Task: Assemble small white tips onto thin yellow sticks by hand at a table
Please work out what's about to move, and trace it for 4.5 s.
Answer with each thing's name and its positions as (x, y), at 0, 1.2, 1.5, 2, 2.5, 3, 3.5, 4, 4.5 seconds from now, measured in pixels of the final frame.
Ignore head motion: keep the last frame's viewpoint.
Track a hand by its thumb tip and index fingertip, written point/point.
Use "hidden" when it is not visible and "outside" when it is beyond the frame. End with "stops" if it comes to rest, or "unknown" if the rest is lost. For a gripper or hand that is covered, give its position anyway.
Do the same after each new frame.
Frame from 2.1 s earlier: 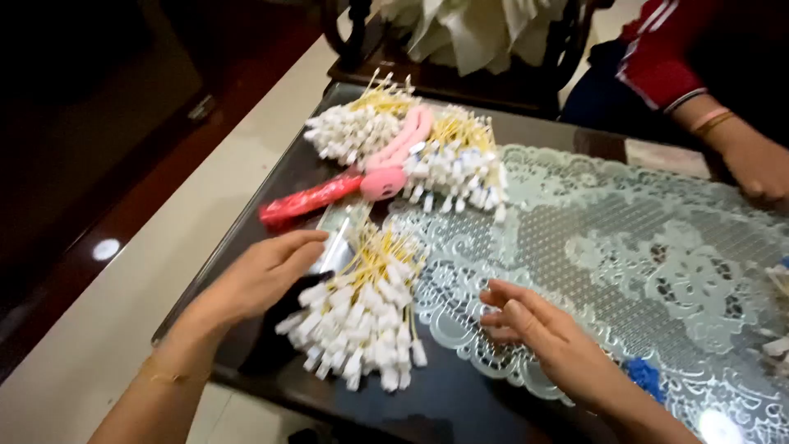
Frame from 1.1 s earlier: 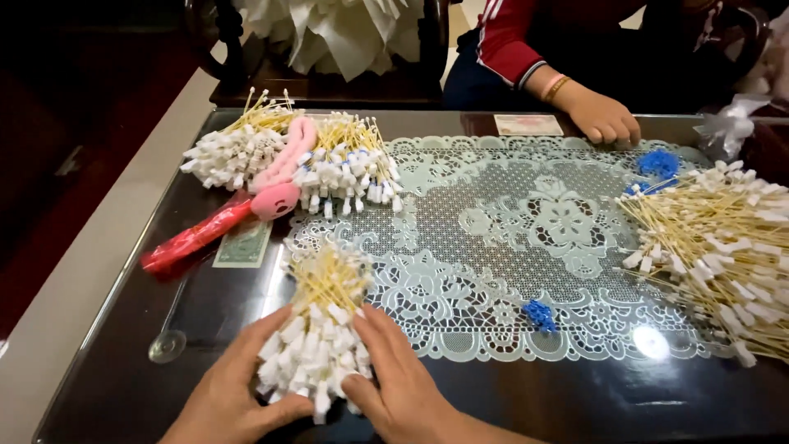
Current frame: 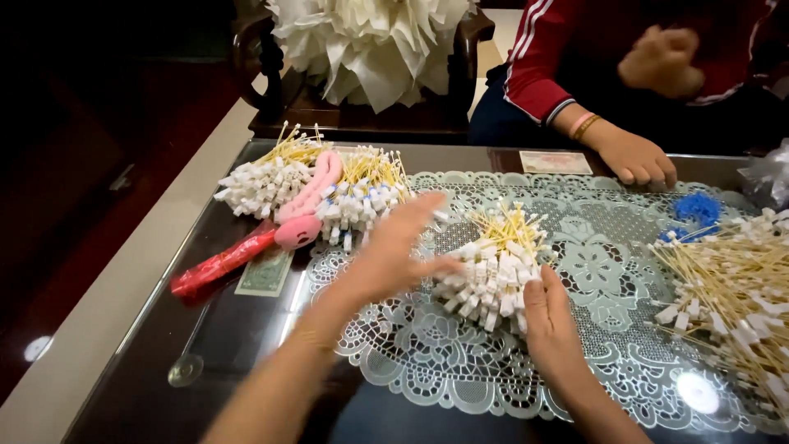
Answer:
bundle of yellow sticks with white tips: (496, 265) (518, 243) stops
red plastic packet: (224, 263) (456, 151) (438, 172) (442, 178) (420, 181) (429, 187) (432, 189) (428, 198) (428, 198)
left hand: (468, 271)/(449, 195) (455, 189)/(460, 157) (434, 198)/(440, 199) (453, 206)/(449, 208) (424, 199)/(423, 197) (447, 212)/(441, 215) (434, 215)/(452, 201) (458, 262)/(458, 251) (465, 294)/(458, 266)
right hand: (535, 280)/(547, 265) (463, 307)/(462, 269) (470, 305)/(472, 269) (470, 308)/(471, 270) (471, 309)/(472, 270) (470, 309)/(472, 270) (472, 308)/(474, 269) (678, 404)/(677, 388) (545, 394)/(581, 336)

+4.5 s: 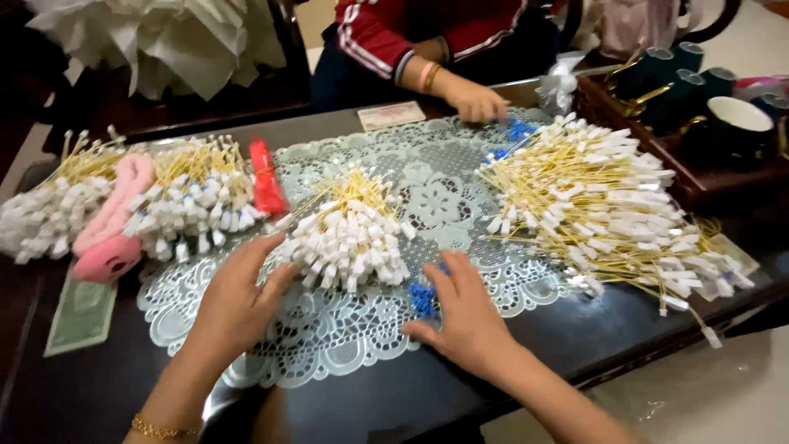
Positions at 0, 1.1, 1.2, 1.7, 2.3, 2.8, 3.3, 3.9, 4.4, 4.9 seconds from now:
bundle of yellow sticks with white tips: (351, 231) (364, 223) (368, 215) (363, 197) (356, 192) stops
yellow stick with white tip: hidden hidden hidden hidden (260, 260) (304, 262) (266, 220) (255, 216) (243, 212) (242, 213)
left hand: (293, 266)/(287, 239) (348, 264)/(309, 217) (352, 258)/(315, 212) (345, 238)/(311, 199) (271, 265)/(279, 270) (303, 304)/(313, 273) (263, 279)/(266, 250) (255, 272)/(259, 244) (246, 269)/(251, 241) (243, 268)/(253, 243)
right hand: (406, 329)/(426, 266) (414, 242)/(401, 220) (411, 236)/(399, 219) (413, 230)/(420, 217) (447, 269)/(445, 256) (424, 256)/(427, 243) (407, 188)/(364, 157) (385, 166)/(347, 158) (337, 166)/(311, 149) (350, 179)/(331, 185)

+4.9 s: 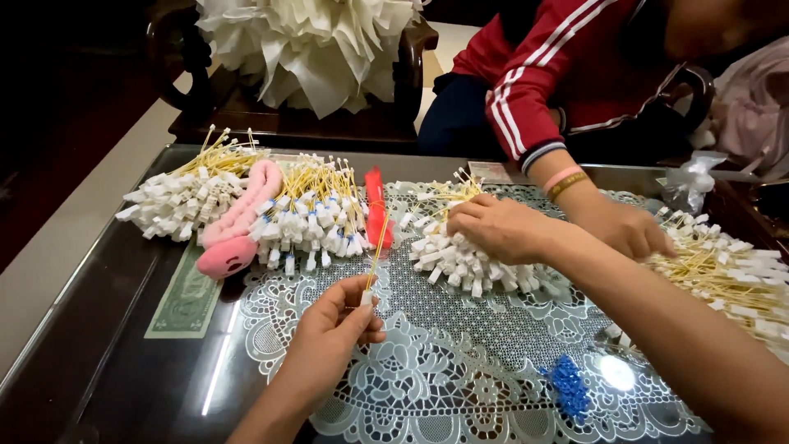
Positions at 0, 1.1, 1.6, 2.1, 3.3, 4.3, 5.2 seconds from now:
yellow stick with white tip: (378, 250) (379, 243) (373, 238) (371, 236) (398, 290) (373, 315) (373, 315)
small handful of yellow sticks with white tips: hidden (500, 175) (477, 184) (501, 144) (497, 353) (444, 419) (444, 419)
left hand: (368, 308)/(380, 283) (369, 307)/(375, 279) (363, 302)/(368, 275) (362, 304)/(366, 277) (388, 325)/(373, 327) (387, 389)/(375, 413) (445, 371)/(452, 333)
right hand: (477, 237)/(454, 238) (495, 177)/(503, 172) (462, 205)/(485, 193) (504, 154)/(508, 170) (483, 328)/(479, 332) (455, 348)/(440, 294) (473, 372)/(468, 347)

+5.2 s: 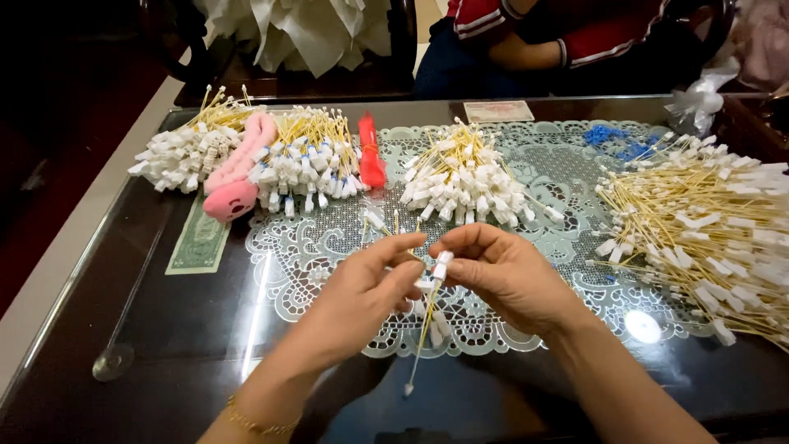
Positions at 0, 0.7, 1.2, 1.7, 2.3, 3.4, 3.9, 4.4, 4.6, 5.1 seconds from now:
yellow stick with white tip: (428, 314) (422, 307) (464, 325) (485, 291) (487, 253) (482, 236) (486, 232) (484, 231) (488, 233) (474, 228)
small blue plastic clip: hidden hidden hidden (612, 277) hidden (474, 243) (474, 238) (471, 239) (470, 242) (462, 235)
left hand: (418, 266)/(429, 239) (442, 265)/(455, 258) (463, 274)/(471, 247) (452, 231)/(459, 223) (440, 232)/(445, 224) (461, 250)/(462, 241) (462, 254)/(467, 240) (456, 253)/(462, 236) stops
right hand: (448, 270)/(444, 250) (481, 278)/(474, 263) (460, 283)/(468, 248) (620, 284)/(622, 277) (574, 262)/(568, 262) (482, 250)/(476, 239) (480, 245)/(475, 235) (482, 250)/(472, 234) (484, 247)/(474, 232) (471, 248)/(458, 237)

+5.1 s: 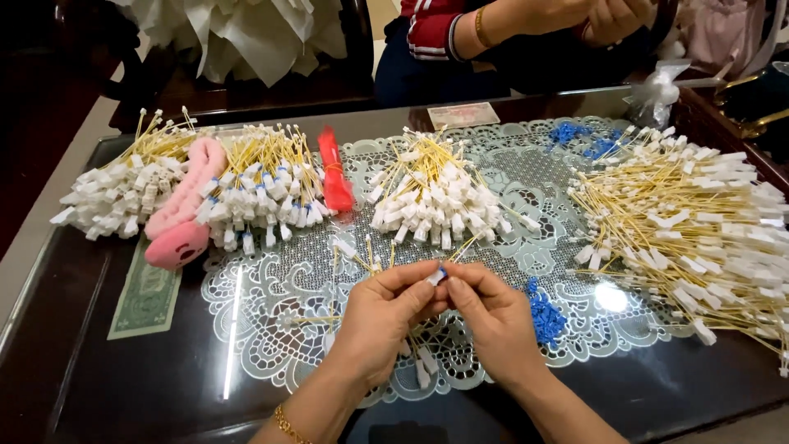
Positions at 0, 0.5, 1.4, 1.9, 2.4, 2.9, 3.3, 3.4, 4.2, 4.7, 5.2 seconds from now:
yellow stick with white tip: (454, 259) (409, 259) (211, 340) stops
yellow stick with white tip: hidden hidden (374, 316) (374, 316) (329, 318) (363, 326) (471, 303) (476, 301) (468, 309) (470, 313) (468, 307)
small blue plastic clip: (443, 269) (404, 261) (213, 372) stops
small blue plastic clip: hidden hidden (497, 311) (477, 311) (472, 321) (463, 335) (460, 343) (459, 345) (444, 346) (462, 359) (450, 342)
left hand: (433, 285)/(437, 266) (398, 274)/(404, 252) (380, 354)/(382, 334) (325, 355)/(329, 339) (412, 331)/(402, 326) (384, 371)/(378, 373) (437, 385)/(444, 357) (433, 384)/(439, 354) (426, 381)/(432, 356) (425, 379)/(428, 355) (424, 374)/(426, 351)
right hand: (454, 285)/(438, 273) (487, 299)/(472, 273) (498, 316)/(496, 301) (481, 311)/(478, 308) (490, 333)/(473, 325) (470, 344)/(467, 328) (464, 356)/(466, 336) (462, 360)/(465, 333) (453, 365)/(445, 337) (472, 364)/(464, 352) (457, 352)/(444, 328)

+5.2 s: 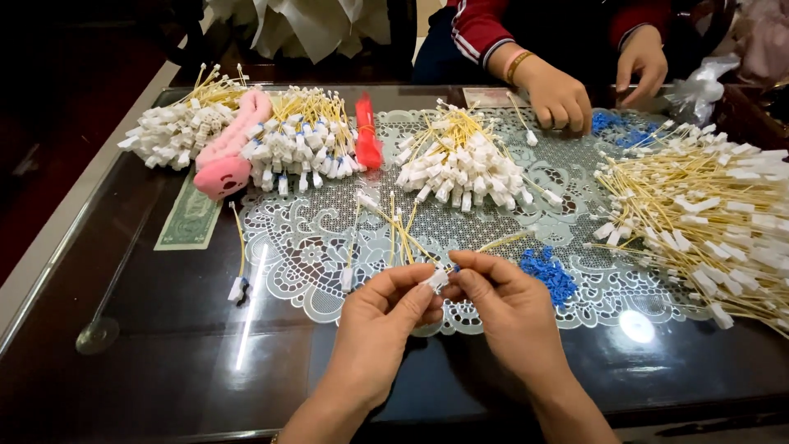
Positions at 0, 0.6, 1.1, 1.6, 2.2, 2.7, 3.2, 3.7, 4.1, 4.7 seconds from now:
yellow stick with white tip: (478, 252) (479, 253) (479, 259) (483, 260) (479, 266) (481, 270) (474, 269) (302, 288) (246, 261) hidden
small blue plastic clip: (456, 268) (460, 274) (455, 278) (458, 279) (454, 281) (452, 285) (446, 287) hidden hidden hidden
left hand: (428, 289)/(433, 273) (442, 293)/(447, 276) (442, 295)/(446, 283) (440, 297)/(445, 285) (444, 302)/(452, 290) (438, 302)/(447, 292) (435, 299)/(441, 292) (332, 283)/(339, 265) (250, 300)/(251, 291) (331, 272)/(328, 259)
right hand: (462, 276)/(452, 256) (465, 281)/(462, 273) (465, 290)/(458, 273) (462, 288)/(459, 275) (465, 286)/(458, 279) (466, 295)/(452, 282) (455, 299)/(446, 286) (484, 273)/(482, 242) (550, 257)/(544, 245) (592, 262)/(583, 253)

